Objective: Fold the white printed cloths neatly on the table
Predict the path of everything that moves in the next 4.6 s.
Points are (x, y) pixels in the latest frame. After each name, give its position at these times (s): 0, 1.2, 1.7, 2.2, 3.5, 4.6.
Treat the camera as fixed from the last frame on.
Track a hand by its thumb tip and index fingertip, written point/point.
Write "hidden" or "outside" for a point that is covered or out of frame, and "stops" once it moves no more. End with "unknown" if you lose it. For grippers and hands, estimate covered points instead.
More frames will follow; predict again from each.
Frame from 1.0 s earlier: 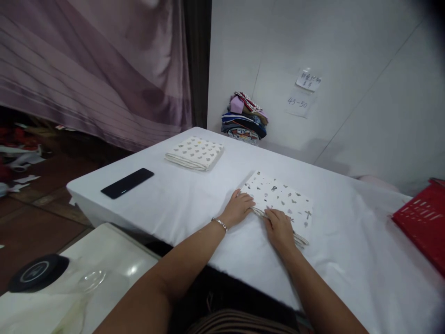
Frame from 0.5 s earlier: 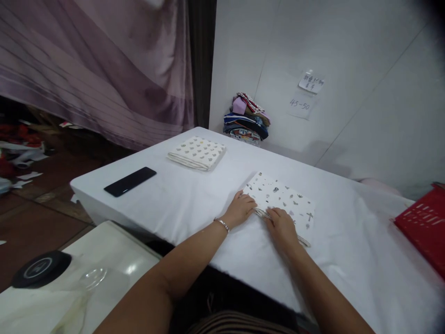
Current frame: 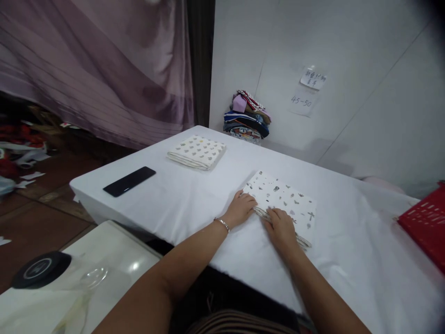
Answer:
left hand: (254, 210)/(258, 207) (255, 210)/(257, 208) (255, 209)/(256, 207) (256, 209)/(257, 207) (249, 201)/(254, 202) (247, 200)/(247, 197)
right hand: (266, 218)/(266, 211) (267, 217)/(266, 210) (268, 217)/(266, 211) (267, 217)/(266, 211) (268, 214)/(266, 211) (261, 205)/(259, 210)

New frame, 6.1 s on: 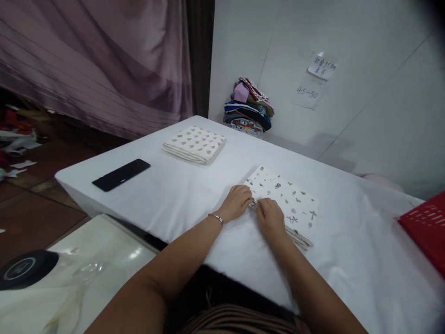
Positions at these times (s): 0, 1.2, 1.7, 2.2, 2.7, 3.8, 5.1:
left hand: (252, 200)/(253, 203) (249, 198)/(250, 200) (247, 199)/(250, 201) (249, 199)/(252, 198) (250, 198)/(250, 200) (259, 194)/(259, 189) (260, 189)/(254, 175)
right hand: (257, 205)/(256, 205) (259, 206)/(257, 204) (261, 214)/(255, 205) (257, 218)/(254, 202) (252, 218)/(253, 200) (277, 223)/(279, 209) (289, 196)/(292, 188)

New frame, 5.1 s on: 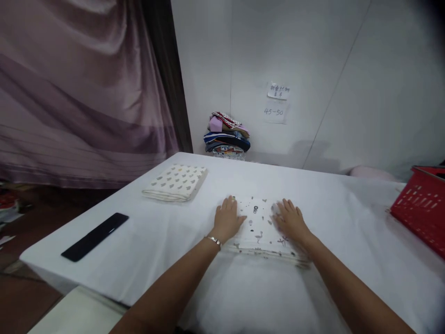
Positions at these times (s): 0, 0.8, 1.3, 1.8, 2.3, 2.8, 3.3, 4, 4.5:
left hand: (244, 216)/(236, 202) (248, 212)/(239, 200) (245, 225)/(241, 212) (232, 237)/(230, 224) (234, 247)/(238, 236) (232, 247)/(236, 235) (231, 246)/(236, 239) (245, 246)/(247, 244) (246, 247)/(248, 247)
right hand: (276, 215)/(278, 205) (273, 220)/(276, 211) (279, 240)/(279, 228) (305, 249)/(307, 237) (305, 248)/(307, 235) (316, 262)/(313, 253) (313, 262)/(307, 253) (290, 255)/(283, 252) (281, 255)/(275, 251)

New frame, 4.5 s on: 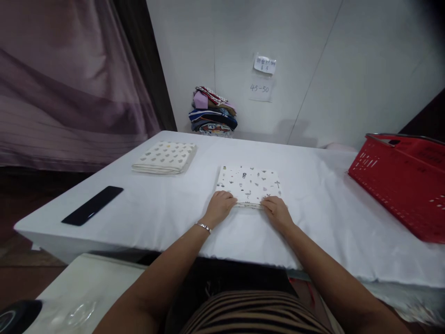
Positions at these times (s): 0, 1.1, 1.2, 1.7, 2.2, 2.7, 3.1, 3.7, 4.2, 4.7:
left hand: (235, 202)/(237, 202) (235, 204)/(237, 196) (237, 207)/(240, 196) (228, 203)/(229, 195) (231, 195)/(230, 186) (235, 184)/(229, 176) (234, 185)/(227, 177) (237, 174)/(229, 166) (236, 174)/(229, 167) (231, 180)/(222, 173)
right hand: (263, 204)/(259, 203) (256, 210)/(248, 203) (253, 210)/(245, 200) (247, 215)/(238, 203) (266, 194)/(267, 184) (268, 194)/(269, 186) (260, 178)/(264, 171) (260, 179)/(264, 172) (260, 187)/(264, 179) (260, 186)/(263, 178)

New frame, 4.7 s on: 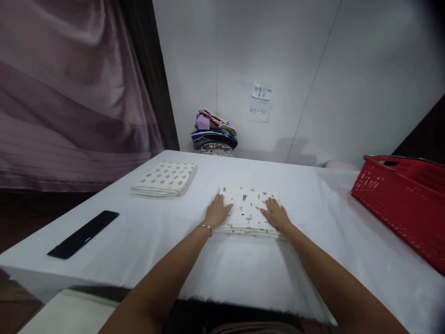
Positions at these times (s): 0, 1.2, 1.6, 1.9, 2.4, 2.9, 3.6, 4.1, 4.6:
white cloth with small mixed prints: (250, 211) (255, 216) (259, 217) (258, 218) (258, 218) (259, 218) (259, 217) (255, 216) (254, 215)
left hand: (231, 204)/(223, 196) (234, 230)/(220, 220) (232, 231)/(222, 223) (228, 234)/(222, 228) (228, 239)/(222, 229) (228, 212)/(228, 217) (226, 196)/(218, 197) (226, 197)/(219, 192) (238, 216)/(236, 205)
right hand: (262, 210)/(265, 201) (276, 223)/(275, 212) (247, 248)/(241, 231) (237, 248)/(230, 234) (237, 246)/(229, 232) (238, 243)/(230, 233) (238, 246)/(231, 235) (231, 245)/(225, 239) (251, 238)/(245, 225)

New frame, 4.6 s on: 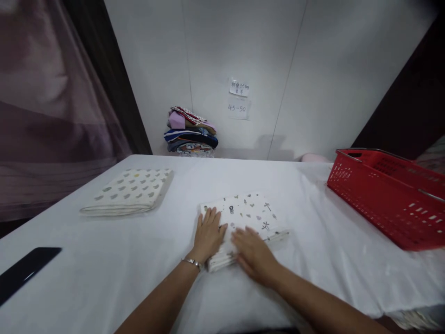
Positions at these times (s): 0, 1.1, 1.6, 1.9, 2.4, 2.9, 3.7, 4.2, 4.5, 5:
white cloth with small mixed prints: (241, 223) (243, 223) (243, 223) (243, 223) (254, 231) (243, 237) (241, 239) (242, 236) (255, 229) (262, 224)
left hand: (224, 225)/(221, 213) (210, 266)/(233, 253) (209, 265)/(235, 253) (210, 262)/(232, 249) (195, 208)/(186, 174) (209, 203)/(205, 201) (226, 216)/(220, 204) (204, 228)/(197, 219) (219, 234)/(212, 227) (221, 230)/(222, 225)
right hand: (240, 252)/(232, 237) (282, 224)/(281, 217) (289, 238)/(278, 219) (287, 232)/(277, 222) (305, 203)/(299, 194) (264, 204)/(264, 204) unknown

